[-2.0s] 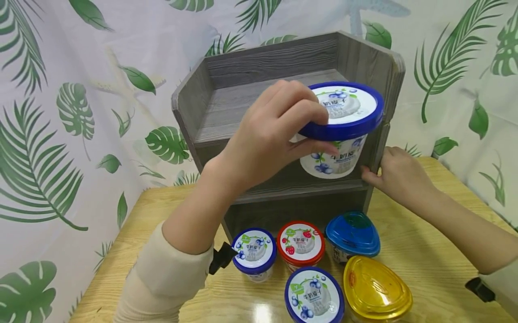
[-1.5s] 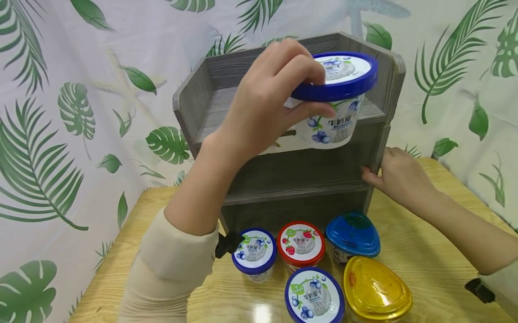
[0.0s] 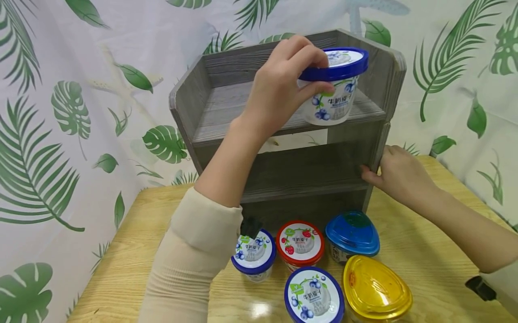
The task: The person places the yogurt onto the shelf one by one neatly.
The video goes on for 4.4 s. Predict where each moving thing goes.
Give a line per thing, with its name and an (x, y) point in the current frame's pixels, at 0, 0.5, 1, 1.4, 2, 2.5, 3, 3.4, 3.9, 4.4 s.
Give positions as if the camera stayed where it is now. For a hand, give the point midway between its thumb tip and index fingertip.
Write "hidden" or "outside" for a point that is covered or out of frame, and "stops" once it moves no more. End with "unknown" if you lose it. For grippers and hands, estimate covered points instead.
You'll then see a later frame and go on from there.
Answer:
blueberry yogurt cup with round blue lid: (331, 85) (336, 80) stops
left hand: (331, 84) (333, 80) (335, 76) (335, 74) (335, 81) (326, 104) (321, 129) (309, 152) (300, 183) (287, 200)

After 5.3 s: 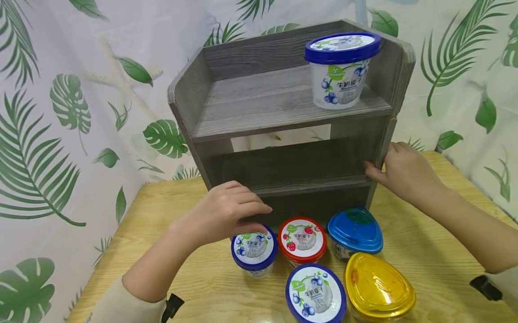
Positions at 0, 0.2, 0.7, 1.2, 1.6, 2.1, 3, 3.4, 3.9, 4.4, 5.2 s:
blueberry yogurt cup with round blue lid: (255, 250) (255, 250) (255, 250) (255, 250) (255, 250) (255, 250) (255, 250) (254, 250) (253, 249) (250, 246) (249, 237)
left hand: (276, 217) (274, 224) (265, 237) (258, 250) (255, 253) (253, 258) (257, 263) (257, 262) (257, 256) (253, 252) (251, 245)

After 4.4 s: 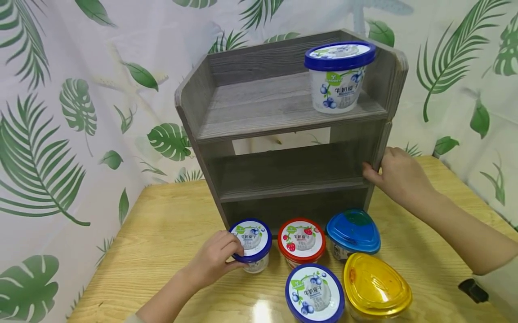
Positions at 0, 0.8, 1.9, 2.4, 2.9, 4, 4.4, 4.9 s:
blueberry yogurt cup with round blue lid: (251, 245) (250, 235) (257, 233) (261, 230) (258, 224) (255, 206) (250, 195) (245, 181)
left hand: (254, 252) (252, 245) (258, 244) (260, 243) (257, 236) (253, 218) (247, 208) (242, 195)

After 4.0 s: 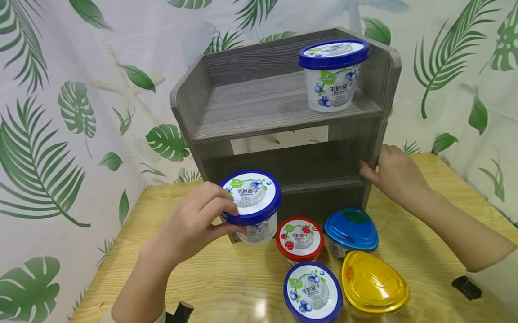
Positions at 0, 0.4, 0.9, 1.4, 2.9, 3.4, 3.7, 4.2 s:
blueberry yogurt cup with round blue lid: (251, 205) (245, 194) (241, 181) (238, 164) (225, 114) (228, 111) (228, 106) (229, 100)
left hand: (249, 217) (243, 207) (238, 194) (235, 178) (218, 118) (225, 113) (227, 107) (229, 99)

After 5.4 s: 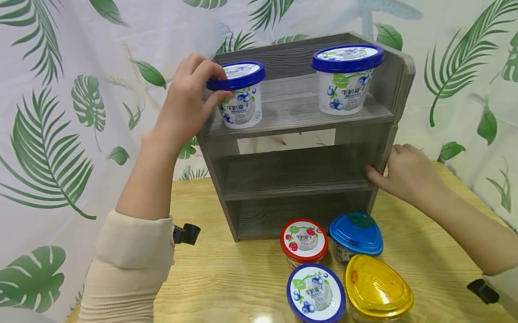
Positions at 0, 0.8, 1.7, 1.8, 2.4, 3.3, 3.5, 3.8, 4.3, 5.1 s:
left hand: (238, 93) (238, 92) (239, 103) (239, 106) (251, 136) (265, 176) (266, 181) (269, 191) (273, 212) (285, 245)

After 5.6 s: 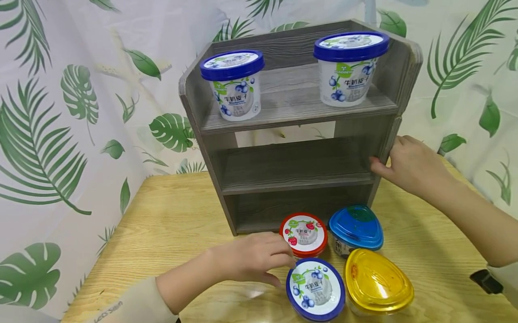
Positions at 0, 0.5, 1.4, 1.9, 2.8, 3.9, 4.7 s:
blueberry yogurt cup with round blue lid: (316, 290) (316, 290) (316, 290) (317, 291) (311, 293) (303, 267) (302, 239)
left hand: (295, 268) (307, 295) (315, 303) (315, 305) (306, 303) (301, 282) (302, 255)

